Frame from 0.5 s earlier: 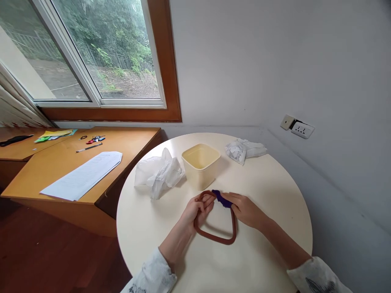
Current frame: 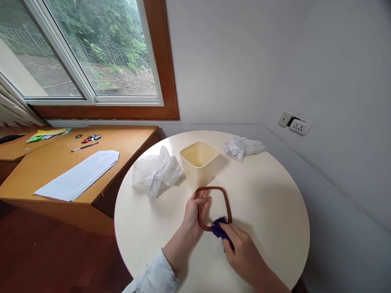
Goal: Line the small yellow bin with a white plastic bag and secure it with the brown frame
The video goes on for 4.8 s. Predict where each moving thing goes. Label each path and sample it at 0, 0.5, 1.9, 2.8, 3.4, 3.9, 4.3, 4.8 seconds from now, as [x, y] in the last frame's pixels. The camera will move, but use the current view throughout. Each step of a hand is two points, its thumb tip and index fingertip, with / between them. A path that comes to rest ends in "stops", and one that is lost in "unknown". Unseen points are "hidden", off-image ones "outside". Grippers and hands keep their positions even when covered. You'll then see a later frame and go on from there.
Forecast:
brown square frame: [213, 209] [216, 211] [246, 206] [248, 213] stops
purple cloth: [221, 230] [220, 209] [277, 197] stops
white plastic bag: [157, 173] [157, 173] [154, 170] [149, 174] [188, 119] [198, 140] [187, 145] [194, 134]
left hand: [207, 201]/[204, 186] [208, 195]/[208, 189] [163, 181]/[155, 170] [69, 77]/[77, 100] [104, 68]/[105, 70] [203, 112]/[192, 86] [186, 100]/[185, 95] [131, 125]/[139, 113]
right hand: [228, 236]/[216, 225] [226, 198]/[215, 192] [251, 190]/[249, 184] [195, 163]/[194, 159] [238, 97]/[244, 84] [202, 87]/[205, 75] [199, 154]/[193, 137] [234, 132]/[232, 131]

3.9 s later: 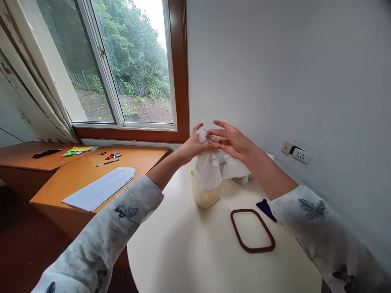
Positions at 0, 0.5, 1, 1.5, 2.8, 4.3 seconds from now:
white plastic bag: [211, 163] [202, 166] [207, 158] [203, 167] [170, 179] [191, 181]
left hand: [215, 145]/[207, 126] [204, 136]/[203, 133] [165, 150]/[170, 142] [177, 170]/[177, 133] [181, 167]/[184, 165] [193, 179]/[198, 167]
right hand: [215, 131]/[217, 121] [211, 174]/[206, 160] [238, 158]/[236, 157] [229, 149]/[228, 152] [207, 180]/[207, 182] [207, 179]/[201, 169]

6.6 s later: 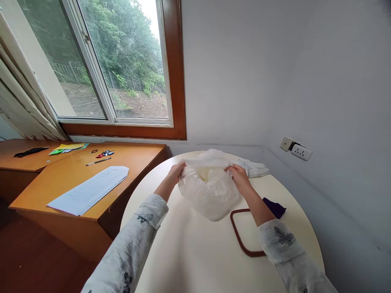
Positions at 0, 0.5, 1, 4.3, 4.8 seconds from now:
white plastic bag: [209, 186] [208, 195] [205, 191] [222, 218] [224, 218]
small yellow bin: [206, 181] [206, 181] [206, 181] [220, 209] [222, 210]
left hand: [186, 161]/[186, 162] [188, 176]/[188, 177] [178, 171]/[176, 169] [208, 192]/[212, 190] [208, 194]/[213, 190]
right hand: [228, 168]/[226, 169] [218, 175]/[219, 180] [228, 175]/[230, 172] [213, 213]/[211, 206] [211, 218]/[200, 208]

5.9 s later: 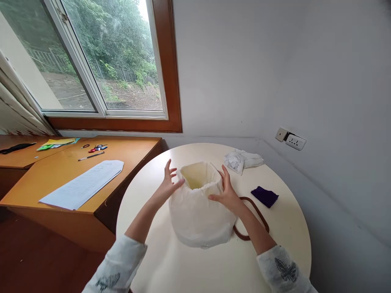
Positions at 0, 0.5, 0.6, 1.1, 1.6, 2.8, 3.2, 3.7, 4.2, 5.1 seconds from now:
brown square frame: [250, 218] [250, 218] [250, 218] [250, 218] [250, 218] [212, 202] [207, 204] [198, 172] [197, 172] [197, 169]
white plastic bag: [200, 206] [200, 193] [200, 195] [206, 203] [200, 200] stops
right hand: [209, 196]/[224, 166] [209, 206]/[221, 176] [213, 211]/[219, 179] [209, 191]/[225, 156] [219, 199]/[226, 179] [227, 232]/[218, 234] [227, 233]/[217, 233] [219, 190]/[211, 184] [217, 185]/[211, 178] [214, 179]/[212, 172]

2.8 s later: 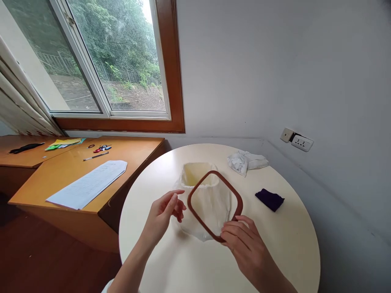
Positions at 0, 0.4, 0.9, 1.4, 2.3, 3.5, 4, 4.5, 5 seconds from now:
brown square frame: [215, 207] [210, 209] [201, 175] [199, 174] [199, 171] [199, 170] [199, 172] [200, 171] [202, 169]
left hand: [177, 195]/[185, 191] [185, 206]/[188, 190] [184, 180]/[183, 172] [185, 179]/[185, 175] [191, 184]/[192, 181] [191, 186]/[191, 182] [192, 169]/[191, 162] [204, 169]/[195, 161] [204, 169]/[195, 160]
right hand: [231, 238]/[221, 240] [230, 238]/[220, 238] [222, 193]/[214, 186] [221, 188]/[214, 180] [217, 181]/[215, 174] [219, 175]/[215, 170] [214, 163]/[210, 158] [204, 164]/[204, 156] [206, 163]/[204, 156]

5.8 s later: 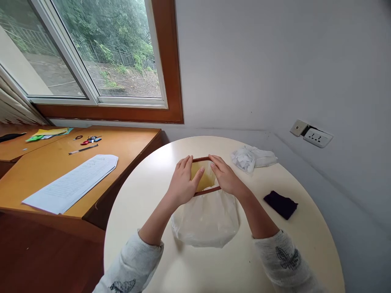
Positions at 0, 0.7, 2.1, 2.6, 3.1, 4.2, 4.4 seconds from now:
brown square frame: [205, 176] [208, 183] hidden hidden [289, 167] [287, 170] [287, 170]
purple cloth: [280, 204] [280, 204] [285, 229] [293, 240] [297, 238] [298, 244] [298, 244]
white plastic bag: [205, 212] [203, 218] hidden hidden [289, 191] [280, 196] [280, 196]
small yellow bin: [205, 191] [206, 197] hidden hidden [281, 182] [281, 187] [281, 187]
left hand: [203, 169]/[195, 156] [196, 164]/[196, 155] unknown
right hand: [212, 163]/[207, 154] [230, 178]/[229, 165] [287, 236]/[283, 223] [292, 247]/[282, 230] [292, 247]/[279, 230] [219, 224]/[218, 204] [218, 224]/[218, 204]

